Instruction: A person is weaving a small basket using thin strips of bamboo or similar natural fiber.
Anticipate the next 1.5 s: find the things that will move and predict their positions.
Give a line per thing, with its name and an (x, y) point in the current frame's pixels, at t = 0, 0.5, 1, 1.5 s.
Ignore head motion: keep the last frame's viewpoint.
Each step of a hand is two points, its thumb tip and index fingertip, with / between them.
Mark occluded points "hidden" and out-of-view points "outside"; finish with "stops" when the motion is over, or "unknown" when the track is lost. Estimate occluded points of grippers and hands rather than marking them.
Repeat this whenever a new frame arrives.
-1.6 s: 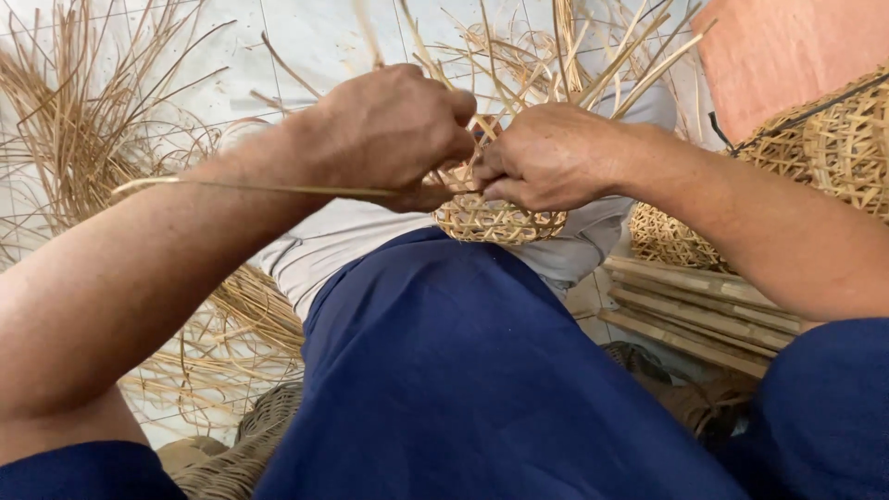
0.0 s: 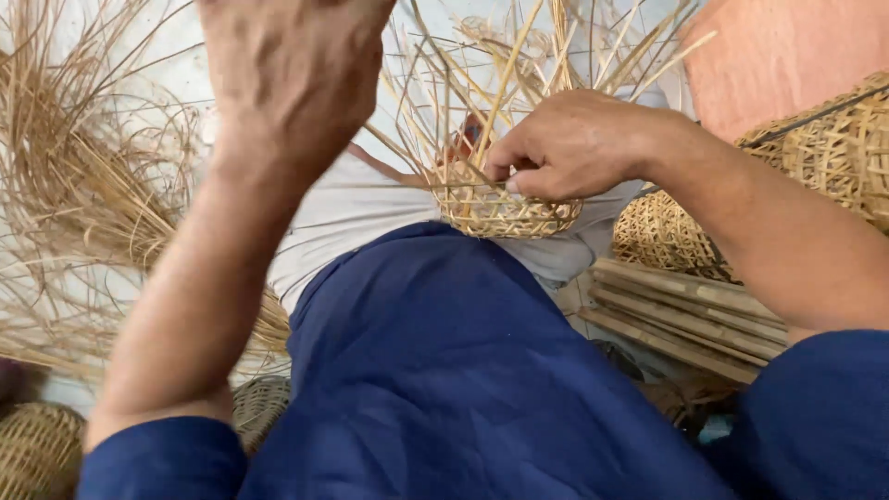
right hand: (524, 180)/(521, 196) (525, 177)/(519, 185) (529, 176)/(521, 186) (504, 173)/(526, 192)

